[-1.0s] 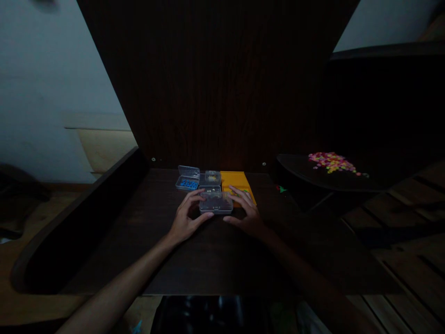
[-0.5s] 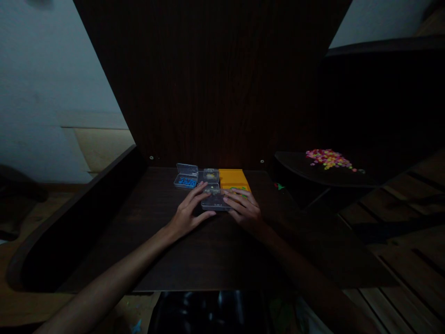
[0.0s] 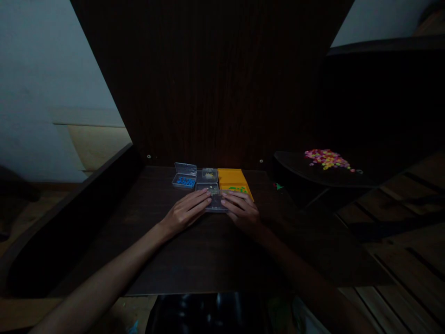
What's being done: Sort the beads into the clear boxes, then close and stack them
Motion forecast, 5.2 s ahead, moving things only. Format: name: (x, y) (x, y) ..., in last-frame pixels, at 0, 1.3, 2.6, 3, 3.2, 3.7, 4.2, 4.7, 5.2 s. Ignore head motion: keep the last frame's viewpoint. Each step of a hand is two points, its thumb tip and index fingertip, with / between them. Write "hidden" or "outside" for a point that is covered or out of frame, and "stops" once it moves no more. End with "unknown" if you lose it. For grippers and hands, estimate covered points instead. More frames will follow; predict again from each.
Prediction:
clear box of dark beads: (216, 202) (214, 204) (260, 181) (253, 187) (231, 202) (209, 220) (201, 215) stops
yellow box of green beads: (234, 183) (234, 183) (234, 183) (234, 183) (234, 183) (234, 183) (234, 186) (243, 187) (246, 192)
left hand: (203, 211)/(213, 202) (212, 217)/(205, 190) (204, 211)/(209, 197) (208, 214)/(208, 192) (214, 229)/(212, 194) (206, 231)/(209, 217) (197, 226)/(199, 211) (202, 226)/(202, 208) (205, 226)/(204, 209)
right hand: (226, 208)/(219, 202) (219, 217)/(220, 193) (260, 187)/(263, 174) (254, 195)/(257, 179) (234, 212)/(235, 193) (214, 231)/(214, 212) (245, 175)/(248, 179) (246, 181)/(253, 180) (258, 188)/(260, 185)

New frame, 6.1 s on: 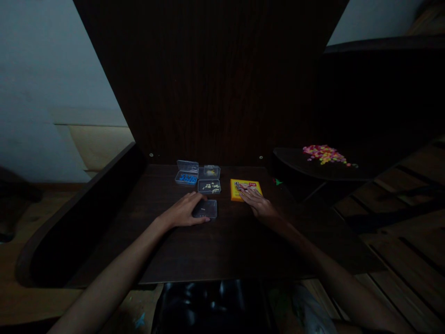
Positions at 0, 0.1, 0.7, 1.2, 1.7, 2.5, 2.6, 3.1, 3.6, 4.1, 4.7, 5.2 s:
clear box of dark beads: (206, 209) (206, 210) (206, 209) (208, 206) (211, 208) (256, 171) (253, 172) stops
yellow box of green beads: (245, 190) (246, 190) (249, 177) stops
clear box of white beads: (209, 186) (209, 186) (209, 186) (209, 186) (209, 186) (209, 186) (209, 186) (209, 187) (209, 190) (213, 196) stops
left hand: (209, 220)/(207, 204) (209, 220)/(207, 203) (207, 222)/(207, 204) (208, 218)/(208, 196) (214, 222)/(214, 199) (204, 204)/(207, 197) (205, 204)/(208, 196) (204, 203)/(207, 197) (202, 203)/(207, 200) (206, 206)/(208, 191) (213, 209)/(207, 185) (212, 210)/(206, 190)
right hand: (253, 206)/(238, 195) (254, 206)/(238, 195) (254, 186)/(243, 180) (244, 192)/(241, 173) (219, 220)/(214, 201) (258, 178)/(260, 165) (257, 179)/(258, 165) (256, 179)/(254, 164) (237, 192)/(237, 166) (218, 209)/(222, 176) (223, 208)/(222, 184) (226, 205)/(216, 198)

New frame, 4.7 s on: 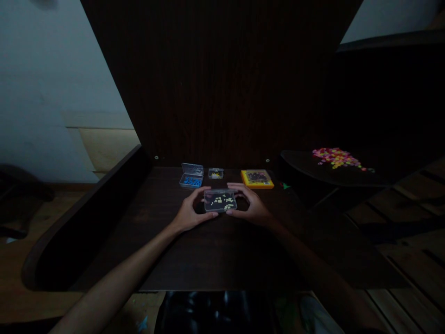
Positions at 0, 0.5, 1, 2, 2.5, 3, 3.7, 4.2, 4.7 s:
clear box of white beads: (220, 200) (218, 201) (218, 202) (221, 202) (221, 203) (247, 175) (259, 171) stops
left hand: (217, 214)/(212, 188) (217, 215)/(211, 194) (217, 216)/(211, 199) (218, 215)/(213, 196) (218, 215)/(213, 198) (208, 204)/(210, 195) (202, 201)/(200, 188) (202, 201)/(199, 189) (205, 204)/(205, 194)
right hand: (228, 213)/(227, 188) (230, 210)/(221, 203) (230, 210)/(220, 206) (225, 215)/(224, 190) (222, 214)/(221, 194) (248, 183)/(247, 170) (261, 177)/(259, 165) (262, 180)/(260, 163) (263, 176)/(260, 161)

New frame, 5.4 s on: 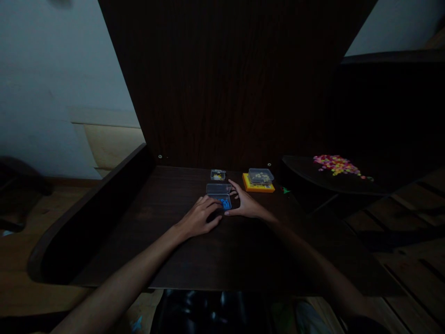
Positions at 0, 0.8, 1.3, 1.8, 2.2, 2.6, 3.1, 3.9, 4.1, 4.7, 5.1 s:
clear box of blue beads: (219, 199) (220, 198) (219, 197) (220, 198) (221, 200) (220, 200) (221, 200) (222, 201) (223, 202) (261, 170) (264, 168)
left hand: (220, 218)/(223, 210) (214, 208)/(209, 185) (214, 208)/(210, 194) (215, 208)/(213, 192) (212, 210)/(220, 198) (212, 211)/(220, 199) (214, 212)/(220, 198) (219, 213)/(214, 191) (220, 214)/(215, 193) (216, 212)/(218, 194) (217, 220)/(219, 211)
right hand: (225, 215)/(228, 179) (226, 208)/(227, 183) (222, 214)/(216, 200) (228, 208)/(218, 200) (228, 209)/(219, 199) (230, 208)/(219, 201) (230, 208)/(220, 202) (226, 213)/(226, 190) (226, 216)/(224, 197) (263, 177)/(264, 163) (267, 175)/(267, 163)

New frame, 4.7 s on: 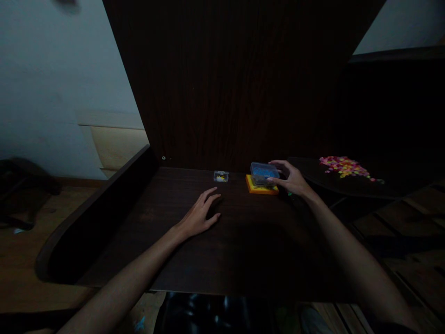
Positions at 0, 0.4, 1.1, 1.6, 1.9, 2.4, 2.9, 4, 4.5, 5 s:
small clear box of yellow beads: (221, 176) (221, 176) (221, 176) (221, 176) (221, 176) (220, 184) (224, 202) (226, 205) (239, 191) (270, 166)
left hand: (219, 214)/(222, 196) (220, 222)/(223, 213) (220, 223)/(223, 214) (220, 223)/(223, 215) (220, 222)/(223, 217) (215, 207)/(221, 196) (218, 211)/(223, 201) (218, 214)/(225, 205) (221, 213)/(222, 195) (219, 213)/(223, 202)
right hand: (267, 179)/(268, 164) (272, 177)/(271, 164) (272, 179)/(272, 162) (231, 179)/(226, 161) (221, 183)/(219, 167) (220, 189)/(216, 180) (225, 210)/(219, 199) (226, 219)/(225, 201) (242, 199)/(240, 184) (272, 170)/(273, 156)

